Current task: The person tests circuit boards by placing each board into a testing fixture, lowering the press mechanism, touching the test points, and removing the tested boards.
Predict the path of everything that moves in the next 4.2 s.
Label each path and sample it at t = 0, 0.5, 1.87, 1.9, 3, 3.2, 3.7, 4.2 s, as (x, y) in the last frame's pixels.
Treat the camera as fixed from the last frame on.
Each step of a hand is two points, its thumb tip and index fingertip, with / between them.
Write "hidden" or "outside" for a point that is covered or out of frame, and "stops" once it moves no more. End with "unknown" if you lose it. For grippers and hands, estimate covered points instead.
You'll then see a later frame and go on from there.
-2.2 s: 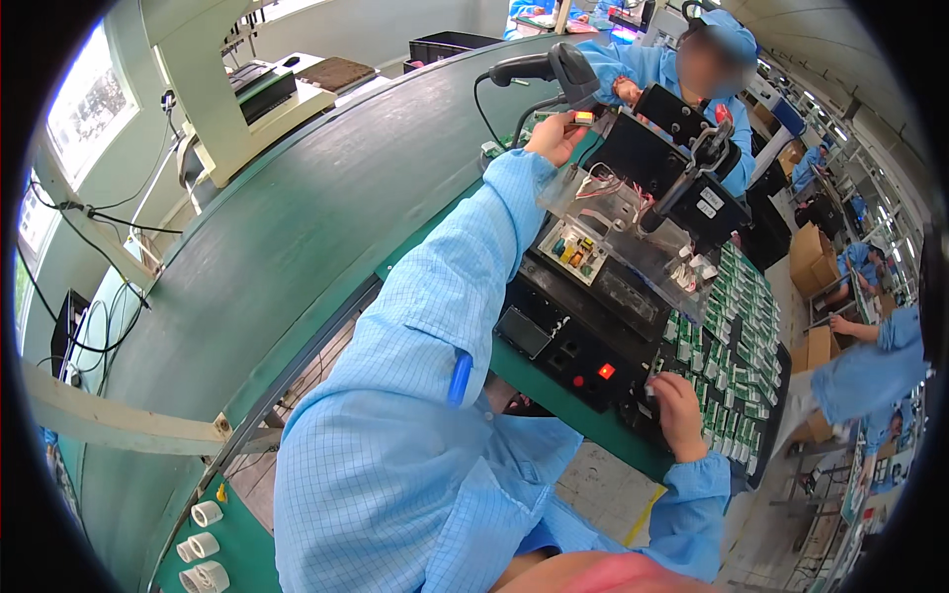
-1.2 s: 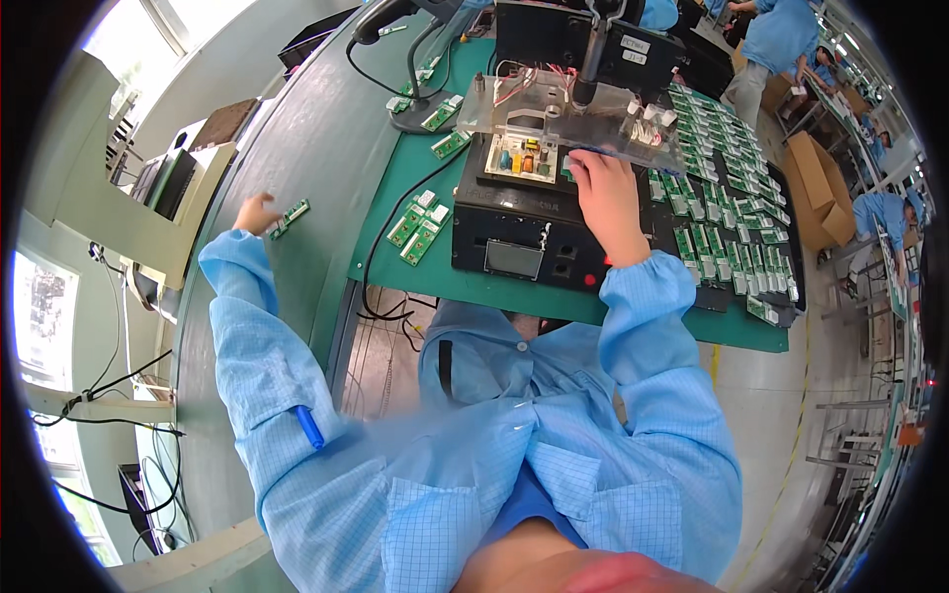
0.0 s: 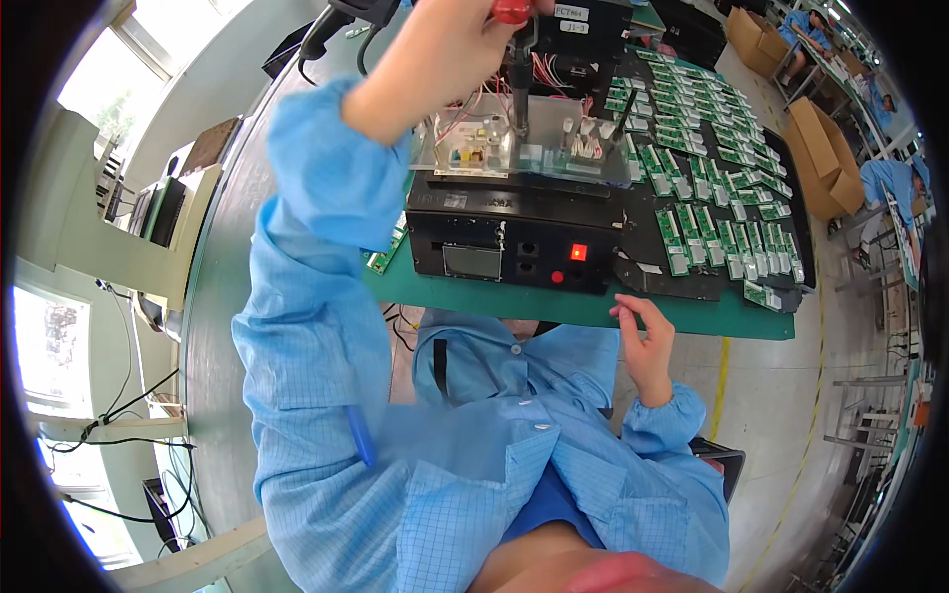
red-handled press lever: (512, 10) (514, 30) stops
left hand: (510, 11)/outside (483, 109)/(521, 77) (528, 130)/(567, 123) (530, 131)/(567, 123) (534, 132)/(566, 128) (534, 131)/(568, 126) (541, 132)/(563, 129) (596, 185)/(606, 156)
right hand: (625, 310)/(619, 297) (646, 256)/(644, 239) (587, 133)/(593, 128) (588, 132)/(595, 128) (588, 130)/(597, 126) (589, 131)/(597, 127) (589, 132)/(599, 127) (617, 106)/(620, 101)

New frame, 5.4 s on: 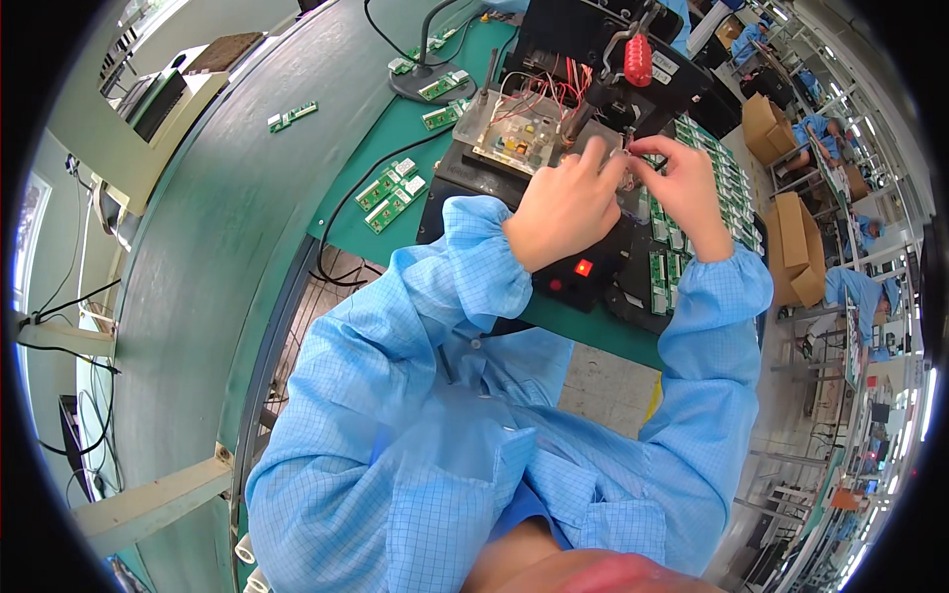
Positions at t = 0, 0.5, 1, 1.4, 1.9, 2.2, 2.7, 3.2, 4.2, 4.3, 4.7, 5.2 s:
left hand: (607, 198)/(614, 166) (566, 151)/(613, 146) (542, 135)/(607, 147) (541, 133)/(602, 147) (550, 127)/(601, 146) (567, 136)/(608, 144) (619, 229)/(643, 180) (628, 235)/(645, 188) (625, 238)/(628, 218) (625, 238)/(627, 220) (627, 238)/(630, 213) (628, 239)/(643, 196)
right hand: (635, 161)/(636, 148) (629, 162)/(631, 158) (624, 164)/(628, 159) (621, 161)/(630, 157) (623, 162)/(631, 160) (626, 159)/(632, 155) (611, 152)/(611, 142) (612, 159)/(611, 149) stops

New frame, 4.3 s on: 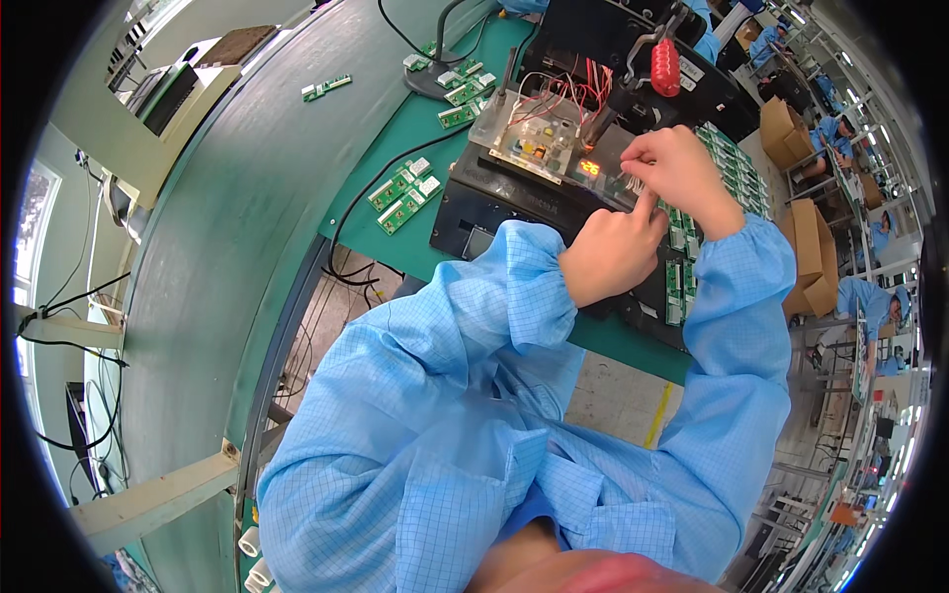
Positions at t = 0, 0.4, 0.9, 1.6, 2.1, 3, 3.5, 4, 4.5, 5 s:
green circuit board with white connectors: hidden hidden hidden hidden hidden (616, 196) (619, 188) (621, 235) (444, 46) (517, 17)
red-handled press lever: (666, 67) (666, 67) (666, 67) (666, 67) (673, 74) outside stops
left hand: (642, 248)/(645, 229) (644, 247)/(648, 222) (645, 249)/(662, 205) (618, 283)/(627, 266) (591, 263)/(594, 253) (585, 188)/(583, 168) (586, 187)/(585, 162) (587, 227)/(588, 216) (457, 43)/(461, 43) (522, 9)/(525, 10)
right hand: (630, 167)/(632, 157) (629, 166)/(627, 158) (629, 166)/(629, 154) (728, 90)/(726, 70) (661, 70)/(667, 32) (718, 29)/(704, 50) (690, 276)/(673, 279) (660, 305)/(642, 309) (638, 313)/(623, 319) (630, 320)/(622, 325)

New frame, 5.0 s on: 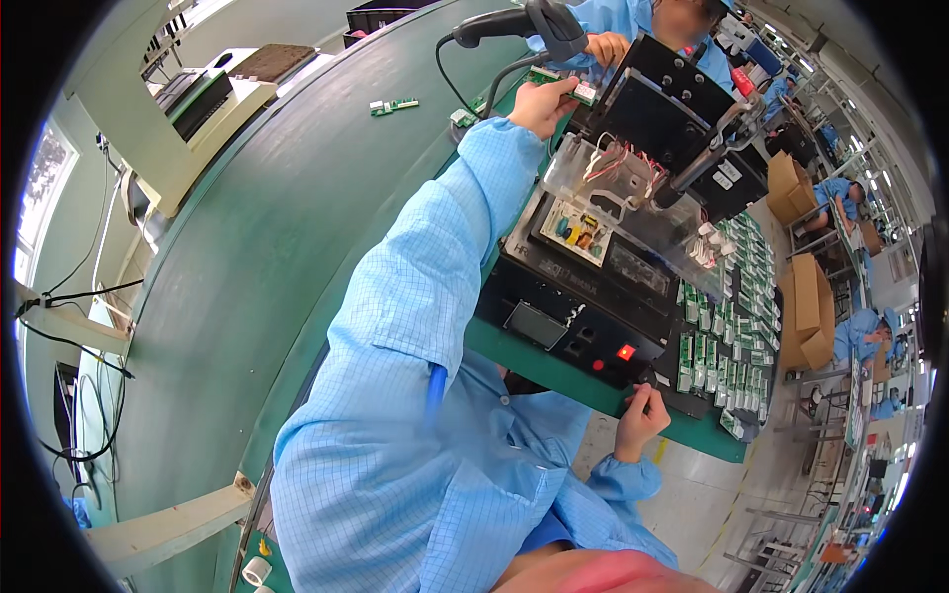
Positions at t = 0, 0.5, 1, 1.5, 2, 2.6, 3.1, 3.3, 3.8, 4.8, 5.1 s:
green circuit board with white connectors: (565, 85) (555, 75) (331, 166) (342, 136) stops
green circuit board with white connectors: (469, 113) (469, 113) (469, 113) (472, 110) (461, 107) hidden hidden hidden (542, 112) (530, 110) (530, 110)
green circuit board with white connectors: (504, 136) (504, 136) (504, 136) (504, 136) (504, 136) (518, 135) (528, 124) (532, 121) (539, 113) (544, 118) (544, 122)
left hand: (572, 78)/(574, 79) (559, 68)/(561, 69) (334, 171)/(326, 171) (466, 113)/(453, 100) (456, 123)/(447, 115) (516, 169)/(501, 145) (537, 148)/(522, 129) (540, 133)/(530, 123) (550, 134)/(534, 116) (540, 143)/(541, 131) (510, 180)/(507, 167)

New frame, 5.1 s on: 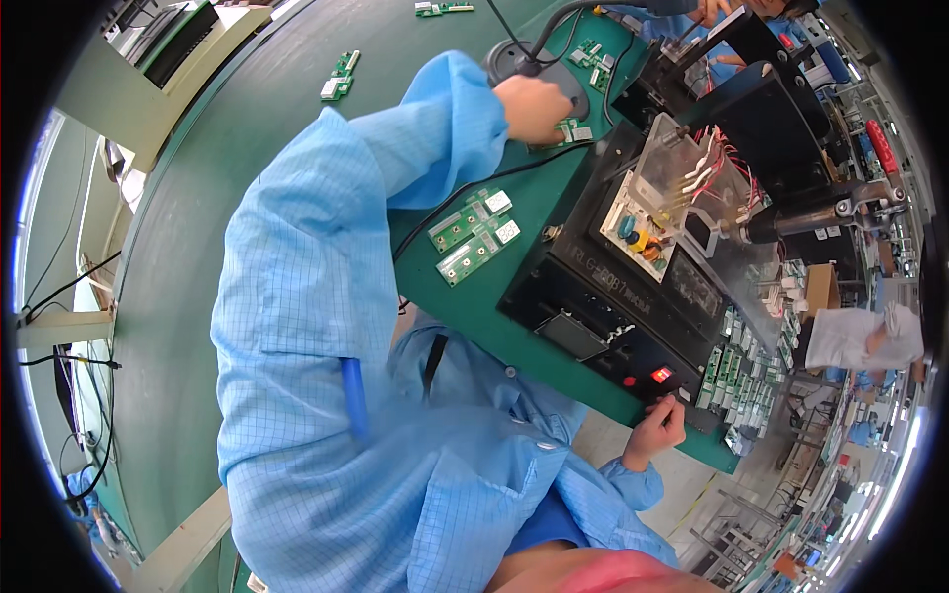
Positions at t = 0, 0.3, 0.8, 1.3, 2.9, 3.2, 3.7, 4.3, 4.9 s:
green circuit board with white connectors: hidden hidden hidden (712, 378) (712, 378) (712, 374) (693, 389) (680, 279) (706, 297)
green circuit board with white connectors: hidden (548, 141) (522, 139) (495, 138) (495, 138) (495, 138) (495, 138) (495, 138) hidden
left hand: (554, 134)/(550, 117) (534, 153)/(527, 133) (601, 92)/(604, 73) (540, 134)/(570, 97) (480, 110)/(500, 76) (467, 201)/(487, 162) (508, 262)/(510, 215) (514, 262)/(521, 229) (788, 89)/(807, 60)
right hand: (672, 395)/(659, 401) (670, 393)/(658, 396) (669, 391)/(658, 397) (661, 393)/(652, 399) (666, 398)/(657, 395) (706, 401)/(711, 385) (693, 393)/(696, 380) (676, 275)/(686, 256) (609, 339)/(625, 319)

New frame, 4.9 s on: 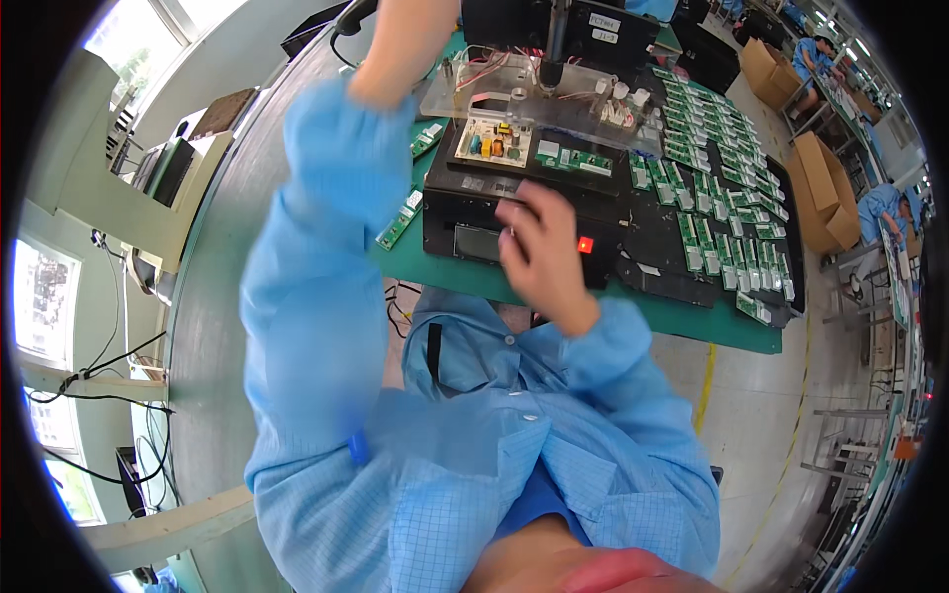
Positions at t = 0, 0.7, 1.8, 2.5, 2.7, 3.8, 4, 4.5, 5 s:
left hand: outside (553, 61)/(566, 27) (543, 113)/(590, 120) (536, 115)/(594, 121) (534, 112)/(596, 117) (520, 112)/(587, 119) (538, 108)/(593, 119) (550, 121)/(590, 121) (547, 116)/(590, 124)
right hand: (515, 235)/(509, 208) (561, 330)/(557, 316) (599, 127)/(608, 126) (598, 133)/(607, 131) (599, 132)/(610, 130) (599, 129)/(611, 126) (597, 130)/(610, 127) (606, 128)/(615, 120) (600, 132)/(606, 124)

